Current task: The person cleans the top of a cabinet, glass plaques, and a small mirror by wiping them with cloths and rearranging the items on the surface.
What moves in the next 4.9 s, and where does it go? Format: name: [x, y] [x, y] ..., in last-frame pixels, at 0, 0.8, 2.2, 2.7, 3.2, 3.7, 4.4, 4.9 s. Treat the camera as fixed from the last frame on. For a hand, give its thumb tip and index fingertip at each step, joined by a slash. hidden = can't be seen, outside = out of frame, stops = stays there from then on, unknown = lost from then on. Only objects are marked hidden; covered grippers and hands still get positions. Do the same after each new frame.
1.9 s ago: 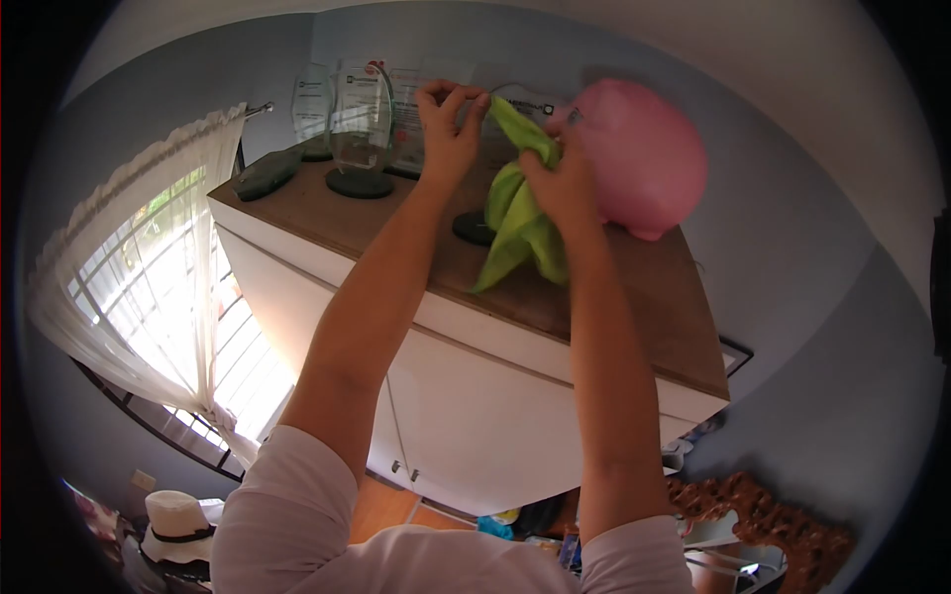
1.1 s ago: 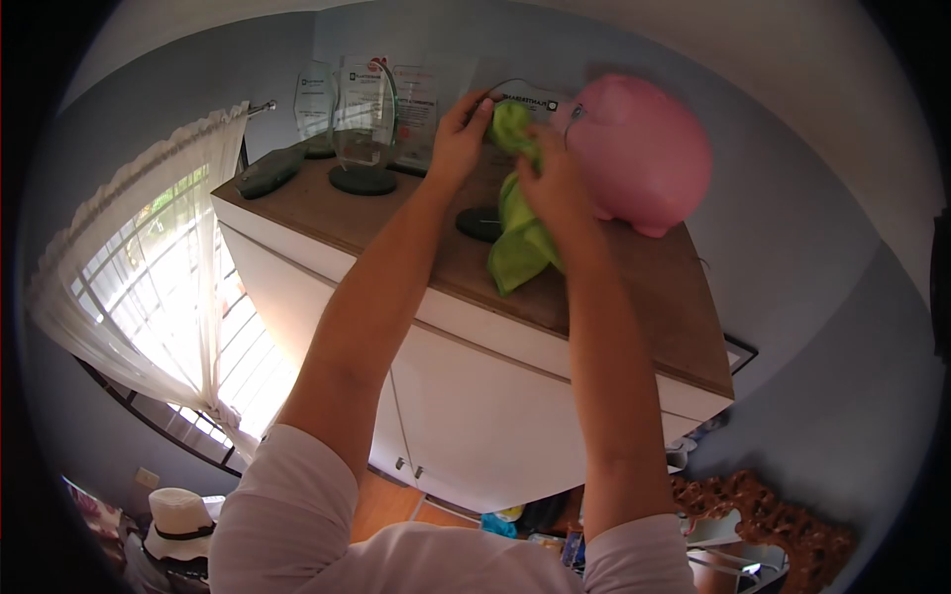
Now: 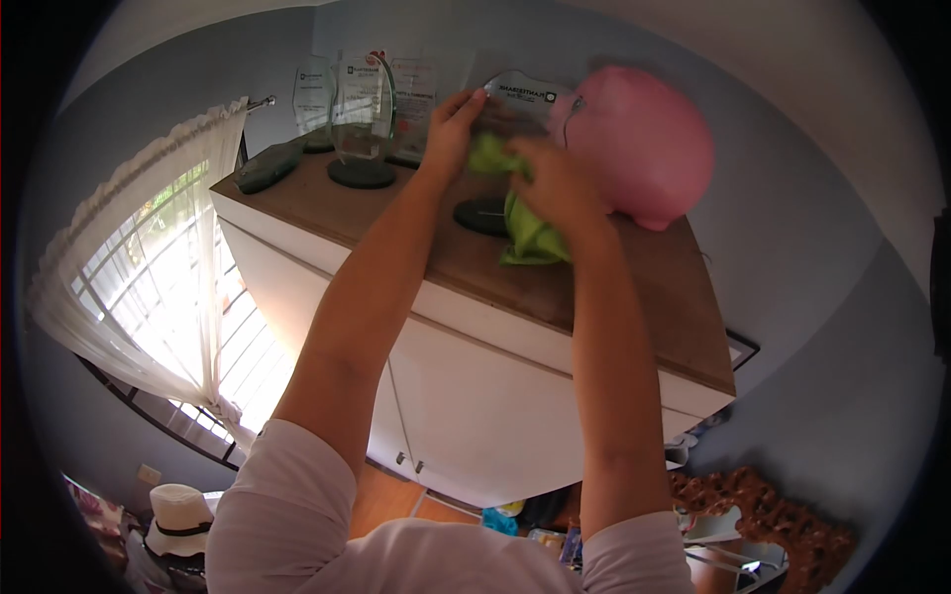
light green cloth: [526, 217] [522, 210] [548, 185] [508, 409] [446, 492] [462, 511] [471, 531] [460, 480]
rounded glass plaque with dark oval base: [508, 134] [509, 129] [512, 161] stops
left hand: [479, 91]/[494, 98] [478, 89]/[497, 102] [544, 217]/[568, 149] [506, 427]/[523, 386] [446, 496]/[456, 470] [467, 511]/[477, 488] [483, 527]/[489, 509] [472, 461]/[473, 455]
right hand: [518, 176]/[510, 148] [523, 170]/[496, 137] [587, 146]/[568, 131] [533, 402]/[535, 359] [523, 560]/[531, 555] [515, 588]/[521, 586] outside [553, 572]/[555, 575]

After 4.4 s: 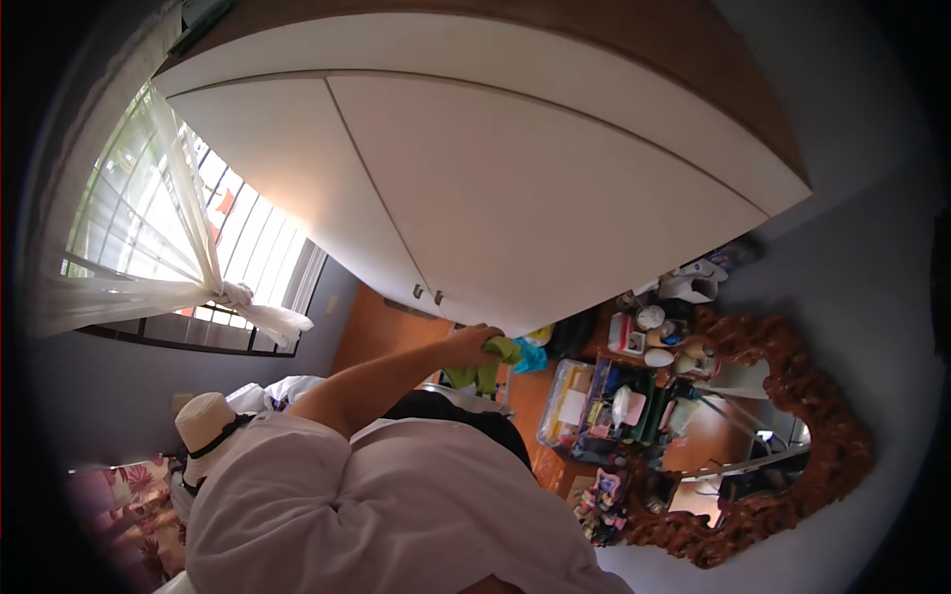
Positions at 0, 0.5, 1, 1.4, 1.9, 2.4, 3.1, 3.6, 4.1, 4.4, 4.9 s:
light green cloth: [484, 364] [455, 292] [378, 195] [315, 206] [262, 286] [158, 103] [167, 20] stops
darker green cloth: hidden [573, 423] [552, 322] [562, 324] [563, 325] [558, 316] [575, 287] outside hidden outside outside
left hand: [497, 359]/[503, 335] [458, 260]/[462, 256] [332, 175]/[350, 145] [254, 153]/[277, 131] [235, 246]/[242, 215] [111, 79]/[112, 60] unknown
right hand: [537, 473]/[542, 472] [579, 415]/[582, 418] [554, 308]/[560, 291] [575, 305]/[577, 293] [577, 303]/[575, 293] [570, 295]/[569, 285] [574, 295]/[585, 249] unknown

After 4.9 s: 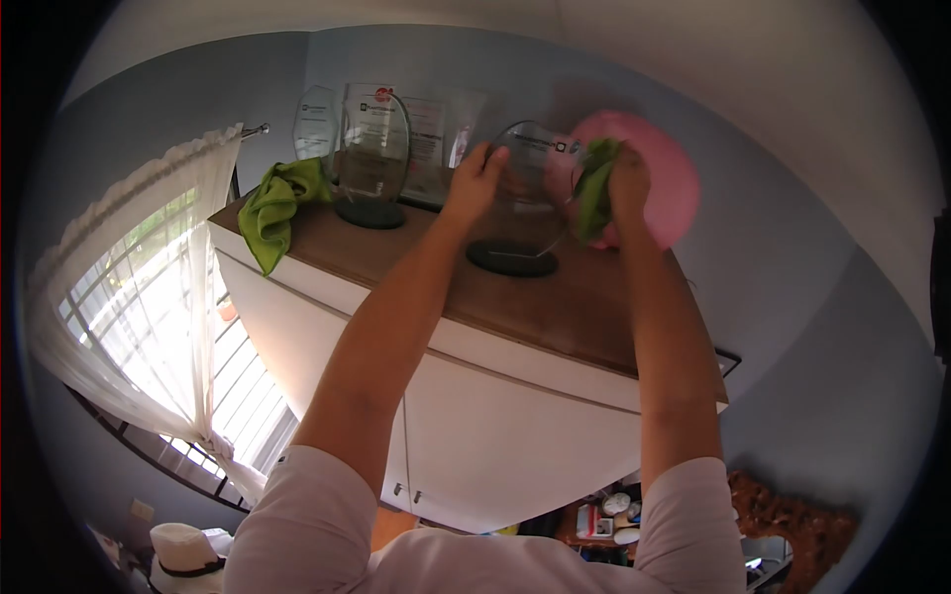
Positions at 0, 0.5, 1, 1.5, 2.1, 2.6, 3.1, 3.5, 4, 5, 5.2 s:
darker green cloth: [593, 187] [480, 138] [528, 117] [499, 233] [560, 178] [558, 204] [511, 217] [504, 259] [509, 293] [498, 308] [499, 314]
rounded glass plaque with dark oval base: [523, 199] [517, 200] [514, 202] [521, 189] [520, 199] [512, 202] [495, 214] [491, 216] [490, 211] stops
left hand: [502, 149]/[504, 151] [471, 151]/[481, 157] [459, 136]/[507, 163] [494, 151]/[512, 174] [494, 151]/[508, 174] [495, 150]/[481, 144] [515, 177]/[503, 130] [518, 178]/[504, 129] [512, 176]/[507, 130] [500, 174]/[506, 144] [504, 174]/[506, 145]
right hand: [625, 138]/[614, 144] [489, 201]/[485, 161] [518, 181]/[508, 144] [536, 262]/[506, 251] [548, 131]/[563, 126] [549, 159]/[556, 169] [541, 142]/[509, 151] [498, 186]/[484, 200] [505, 222]/[515, 215] [454, 289]/[469, 253] [468, 293]/[481, 265]

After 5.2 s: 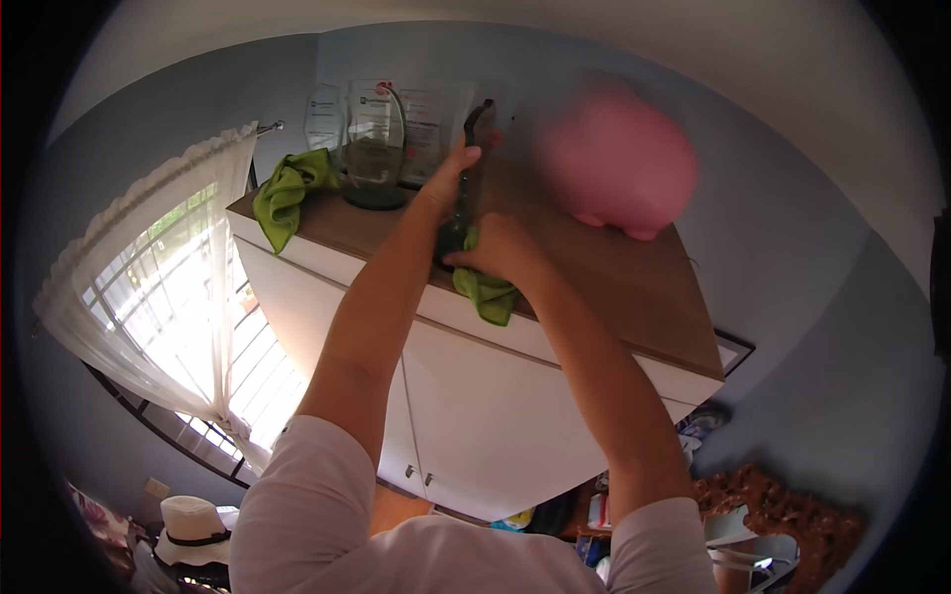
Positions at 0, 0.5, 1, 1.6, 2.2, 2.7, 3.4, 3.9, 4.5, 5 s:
light green cloth: [290, 192] [290, 192] [290, 192] [290, 192] [290, 192] [290, 192] [290, 192] [290, 192] [284, 163] [480, 133]
darker green cloth: [484, 284] [510, 232] [516, 220] [504, 169] [503, 235] [537, 247] [518, 178] [634, 280] [629, 305] [629, 305]
rounded glass plaque with dark oval base: [468, 186] [477, 182] [485, 176] [479, 160] [486, 170] [487, 172] stops
left hand: [478, 151]/[487, 126] [497, 147]/[459, 106] [471, 125]/[465, 129] [425, 113]/[470, 130] [465, 127]/[474, 137] [471, 131]/[468, 134] [533, 185]/[523, 136] [384, 136]/[347, 124] [276, 178]/[271, 155] [443, 145]/[441, 128]
right hand: [453, 263]/[467, 239] [512, 190]/[514, 187] [521, 171]/[539, 166] [464, 190]/[450, 163] [487, 237]/[476, 233] [532, 225]/[527, 221] [536, 134]/[548, 126] [638, 228]/[643, 213] [539, 224]/[554, 193] [484, 142]/[502, 116]

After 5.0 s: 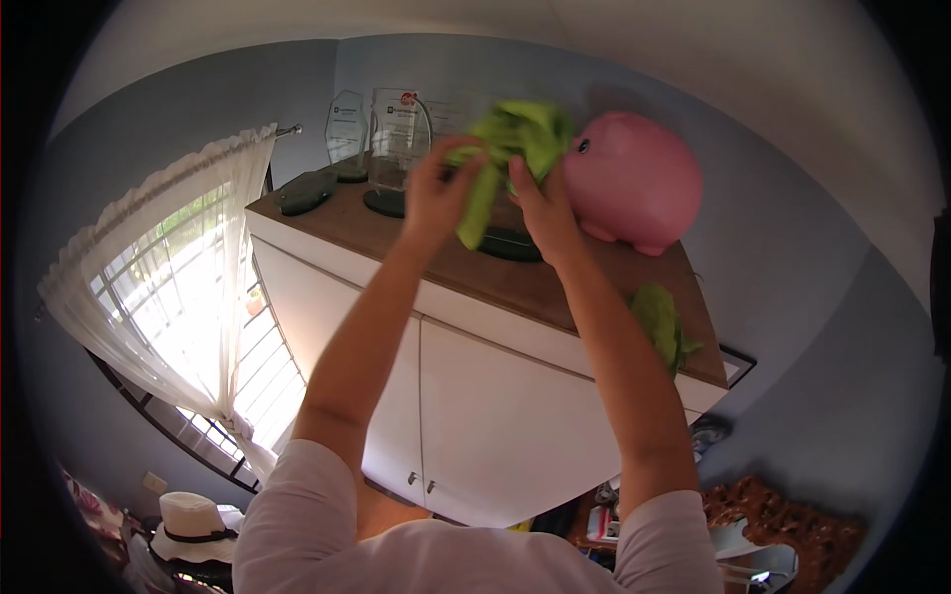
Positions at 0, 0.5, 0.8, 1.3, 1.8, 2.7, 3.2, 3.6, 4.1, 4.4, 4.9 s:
light green cloth: [514, 148] [501, 137] [492, 131] [512, 112] [509, 206] [560, 179] [585, 143] [610, 181] [540, 176] [547, 172] [506, 156]
rounded glass plaque with dark oval base: [513, 200] [508, 193] [508, 191] [509, 184] [514, 171] [515, 189] [514, 187] [527, 178] [491, 174] [504, 172] [503, 186]
left hand: [479, 158]/[477, 142] [479, 145]/[486, 142] [476, 145]/[480, 139] [476, 138]/[490, 154] [472, 138]/[490, 146] [492, 144]/[492, 144] [488, 144]/[491, 146] [512, 139]/[506, 144] [478, 134]/[459, 127] [554, 163]/[538, 127] [483, 137]/[459, 131]
right hand: [519, 158]/[532, 134] [516, 174]/[507, 133] [499, 161]/[493, 126] [512, 123]/[529, 107] [523, 229]/[513, 222] [575, 137]/[552, 143] [603, 108]/[581, 107] [649, 172]/[633, 151] [582, 165]/[579, 156] [569, 141]/[552, 133] [653, 304]/[656, 268]

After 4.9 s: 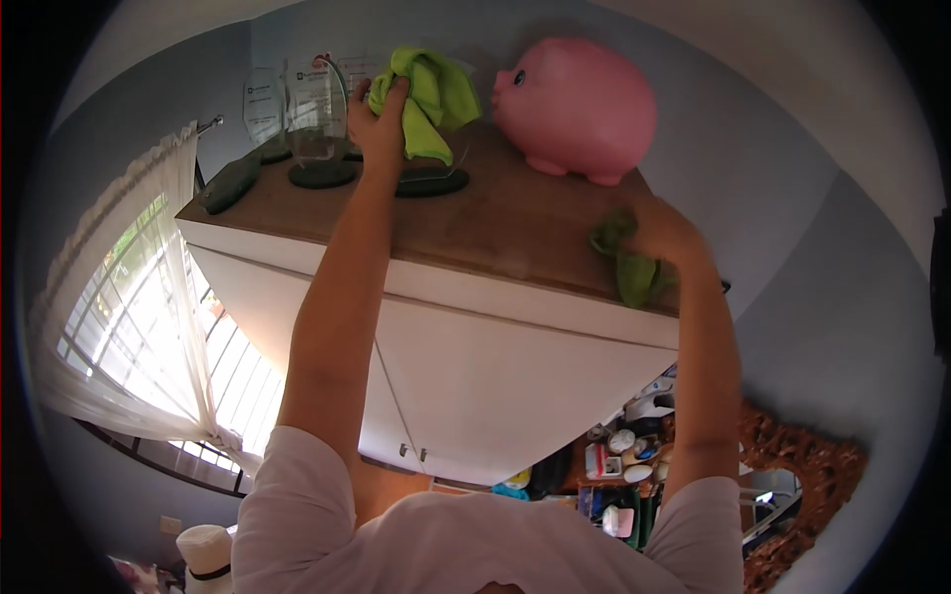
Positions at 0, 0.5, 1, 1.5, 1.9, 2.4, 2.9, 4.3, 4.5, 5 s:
light green cloth: [426, 99] [421, 114] [383, 98] [387, 101] [409, 84] [401, 67] [391, 65] [465, 94] [465, 95] [473, 101]
darker green cloth: [630, 260] [518, 192] [495, 190] [482, 189] [436, 231] [376, 251] [605, 254] [507, 206] [553, 217] [647, 221]
rounded glass plaque with dark oval base: [429, 134] [427, 132] [381, 107] [390, 112] [413, 109] [407, 96] [402, 97] [474, 125] stops
left hand: [398, 83]/[373, 83] [398, 96]/[391, 102] [355, 94]/[349, 106] [357, 93]/[356, 104] [381, 75]/[377, 91] [370, 55]/[361, 75] [364, 55]/[356, 68] [450, 79]/[446, 84] [450, 80]/[448, 87] [458, 88]/[456, 97]
right hand: [616, 242]/[615, 202] [545, 198]/[528, 165] [461, 145]/[452, 132] [513, 187]/[488, 169] [480, 236]/[444, 216] [389, 248]/[363, 235] [588, 200]/[558, 171] [514, 219]/[506, 214] [564, 227]/[559, 232] [648, 208]/[651, 208]

